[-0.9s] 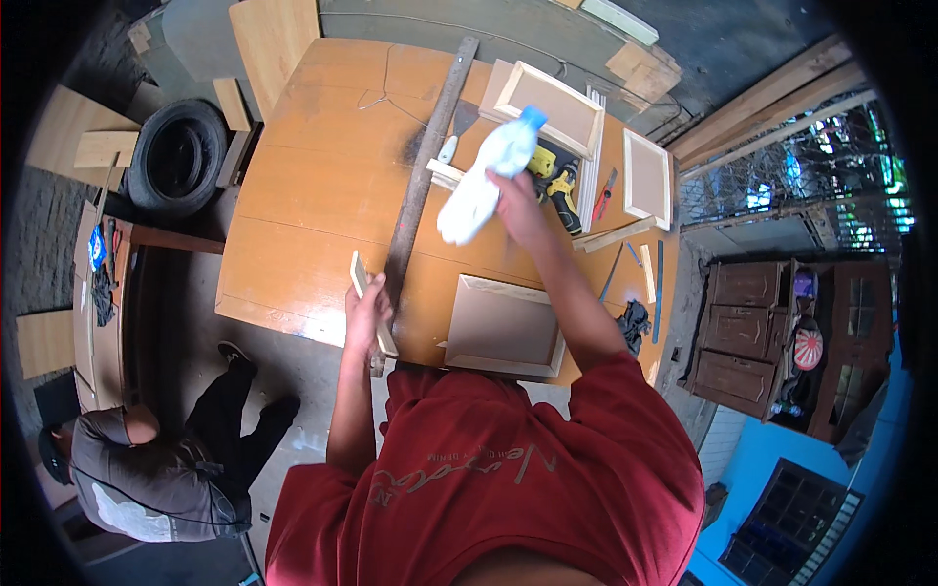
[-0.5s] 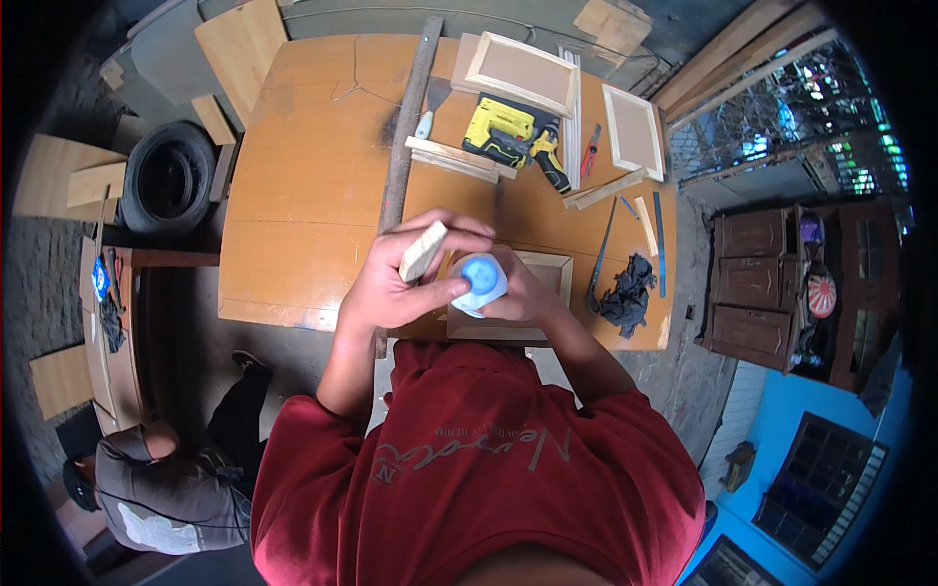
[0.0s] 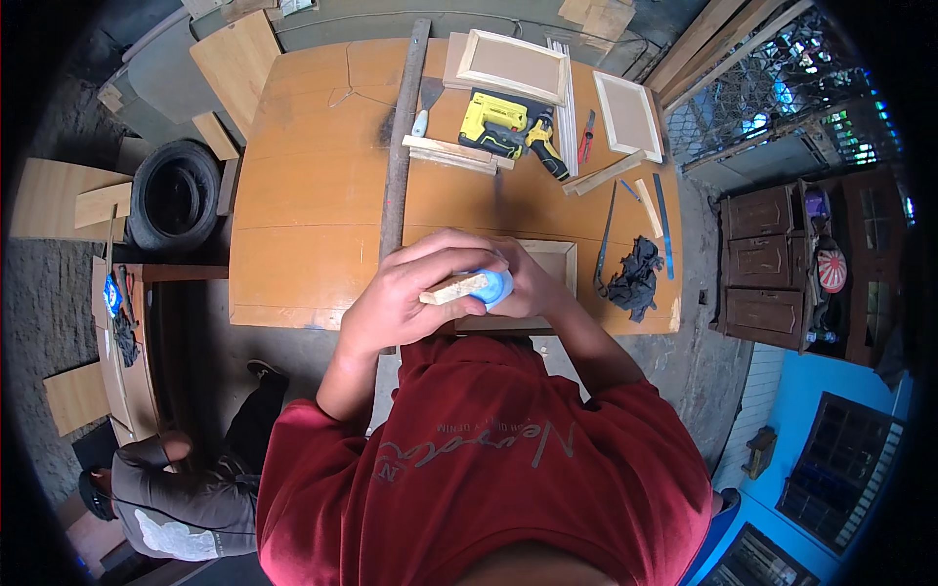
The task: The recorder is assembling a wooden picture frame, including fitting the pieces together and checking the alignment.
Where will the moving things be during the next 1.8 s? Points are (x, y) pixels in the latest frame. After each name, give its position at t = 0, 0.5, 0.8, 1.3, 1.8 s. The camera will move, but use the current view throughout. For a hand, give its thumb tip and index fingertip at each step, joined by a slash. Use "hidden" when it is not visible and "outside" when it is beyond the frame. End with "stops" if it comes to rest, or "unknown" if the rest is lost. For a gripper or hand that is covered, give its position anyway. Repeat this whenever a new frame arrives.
white glue bottle with blue cap: (490, 287) (482, 290) (509, 324) (506, 302) (497, 294)
light wooden frame strip: (440, 293) (427, 260) (443, 294) (443, 261) (450, 246)
left hand: (488, 310)/(493, 264) (469, 268)/(454, 237) (463, 305)/(440, 283) (459, 266)/(443, 257) (465, 247)/(457, 247)
right hand: (473, 302)/(456, 273) (480, 293)/(460, 267) (509, 341)/(479, 341) (485, 324)/(483, 309) (474, 315)/(490, 291)

